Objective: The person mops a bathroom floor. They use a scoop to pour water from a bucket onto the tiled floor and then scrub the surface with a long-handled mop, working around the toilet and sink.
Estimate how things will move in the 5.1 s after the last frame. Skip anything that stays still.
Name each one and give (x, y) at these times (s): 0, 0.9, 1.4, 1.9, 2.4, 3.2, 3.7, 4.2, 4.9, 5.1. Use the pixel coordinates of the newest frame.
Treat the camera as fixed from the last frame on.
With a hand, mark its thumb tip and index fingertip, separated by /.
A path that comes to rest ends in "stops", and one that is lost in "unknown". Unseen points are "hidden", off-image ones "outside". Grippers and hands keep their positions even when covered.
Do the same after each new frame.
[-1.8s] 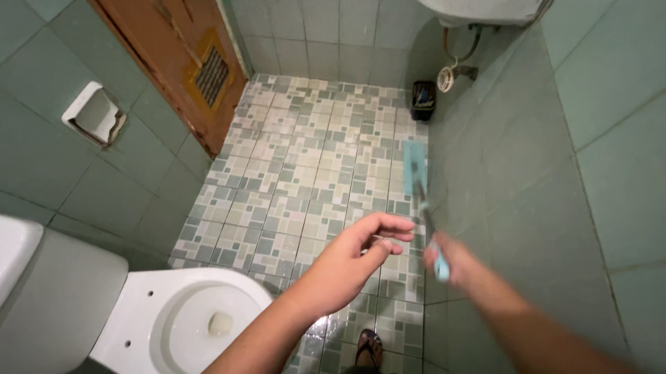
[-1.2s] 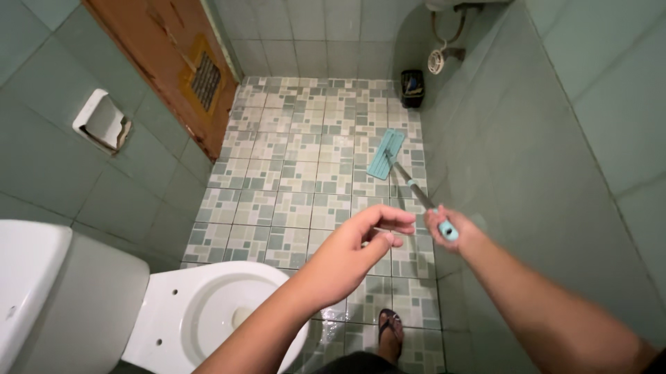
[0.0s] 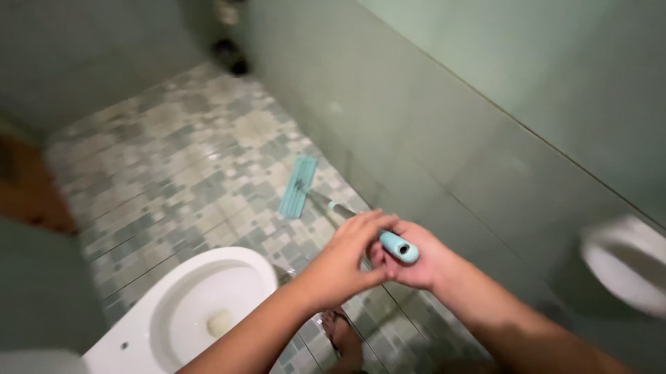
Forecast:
teal flat mop with metal handle: (333, 206) outside outside outside outside outside outside (353, 308) (315, 204) (311, 202)
pink plastic water scoop: hidden outside outside outside outside outside outside outside (437, 198) (420, 168)
left hand: (390, 273)/(393, 217) outside outside outside outside outside outside (371, 316)/(362, 306) (329, 202)/(324, 197) (329, 202)/(324, 199)
right hand: (386, 227)/(375, 231) outside outside outside outside outside outside outside (426, 236)/(439, 221) (418, 215)/(430, 194)

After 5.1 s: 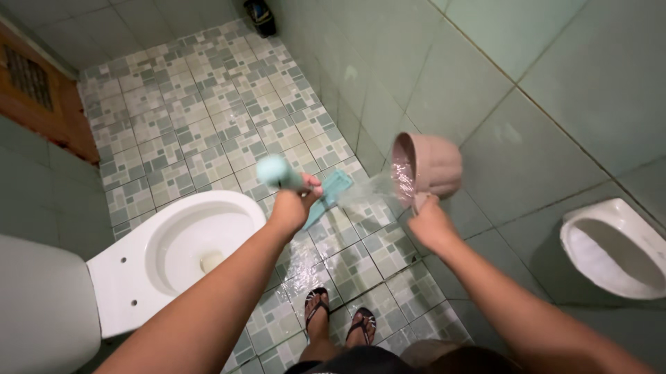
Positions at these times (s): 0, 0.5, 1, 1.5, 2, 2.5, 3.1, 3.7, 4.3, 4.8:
teal flat mop with metal handle: (303, 188) (248, 161) (295, 190) (345, 255) (401, 365) outside (365, 354) (302, 243) (273, 181) (282, 220)
pink plastic water scoop: (425, 169) (387, 133) (397, 184) (435, 299) outside outside outside (388, 247) (340, 67) (368, 162)
left hand: (321, 191)/(317, 187) (252, 145)/(249, 155) (308, 187)/(303, 191) (362, 259)/(350, 261) outside/(419, 350) outside (370, 371)/(369, 370) (304, 247)/(302, 249) (282, 172)/(283, 171) (287, 220)/(292, 224)
right hand: (413, 218)/(431, 198) (386, 199)/(398, 175) (390, 238)/(398, 222) (415, 335)/(418, 343) outside outside outside (388, 250)/(391, 258) (338, 129)/(342, 130) (372, 206)/(375, 208)

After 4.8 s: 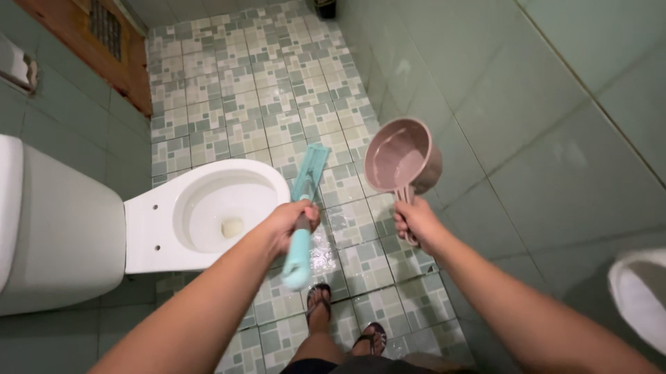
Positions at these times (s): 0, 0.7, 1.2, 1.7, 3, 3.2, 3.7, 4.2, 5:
teal flat mop with metal handle: (305, 202) (348, 258) (366, 314) (380, 329) (277, 83) (275, 54) (278, 9) (276, 2) (299, 36)
pink plastic water scoop: (403, 158) (419, 273) outside outside (398, 108) (390, 60) outside outside (368, 47)
left hand: (310, 203)/(314, 207) (359, 291)/(356, 268) (373, 365)/(374, 370) outside (272, 59)/(277, 67) (268, 27)/(271, 35) outside outside (300, 21)/(300, 27)
right hand: (397, 205)/(400, 209) (395, 311)/(397, 321) outside outside (394, 130)/(401, 133) (382, 86)/(388, 86) (363, 17)/(368, 16) outside (374, 87)/(378, 89)

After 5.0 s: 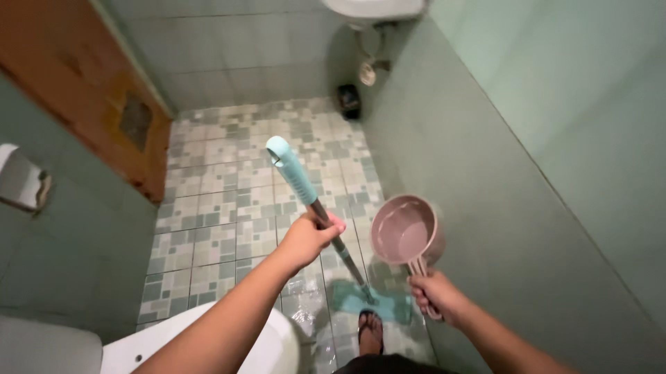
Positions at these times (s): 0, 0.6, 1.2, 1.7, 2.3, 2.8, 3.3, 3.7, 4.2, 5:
teal flat mop with metal handle: (337, 243) (413, 356) outside outside outside outside outside outside (334, 275) (316, 150)
pink plastic water scoop: (407, 231) outside outside outside outside outside outside outside (440, 264) (404, 89)
left hand: (340, 229)/(339, 230) outside/(424, 373) outside outside outside outside outside outside (345, 272)/(343, 269) (309, 122)/(306, 123)
right hand: (411, 278)/(415, 282) outside outside outside outside outside outside outside (445, 305)/(458, 316) (402, 129)/(412, 134)

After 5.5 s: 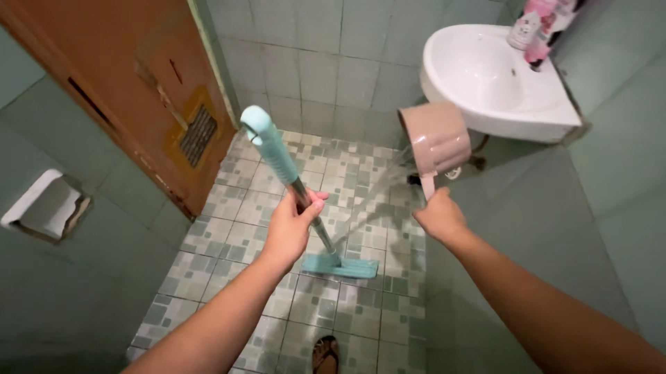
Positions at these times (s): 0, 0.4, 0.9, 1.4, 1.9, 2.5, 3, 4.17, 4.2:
teal flat mop with metal handle: (313, 216) (304, 195) (317, 225) outside outside outside hidden outside outside
pink plastic water scoop: (435, 139) (400, 134) (401, 222) (460, 324) outside outside outside outside outside
left hand: (320, 203)/(317, 202) (307, 176)/(305, 179) (329, 206)/(328, 215) outside outside outside unknown
right hand: (416, 211)/(438, 200) (399, 202)/(409, 189) (402, 258)/(413, 265) outside outside outside outside outside outside

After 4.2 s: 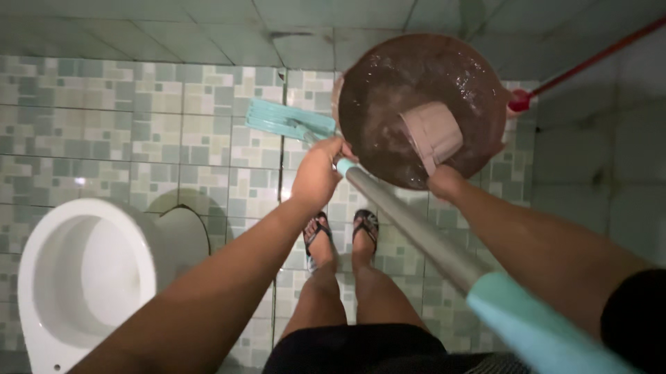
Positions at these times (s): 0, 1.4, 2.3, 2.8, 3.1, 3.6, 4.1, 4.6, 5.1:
teal flat mop with metal handle: (346, 167) (278, 143) outside outside outside outside outside outside outside
pink plastic water scoop: (432, 132) (369, 89) (70, 33) outside outside outside outside outside outside
left hand: (340, 171)/(347, 156) (301, 124)/(295, 118) outside outside outside outside outside outside outside
right hand: (434, 188)/(438, 190) (412, 167)/(401, 153) (120, 58)/(127, 60) outside outside outside outside outside outside

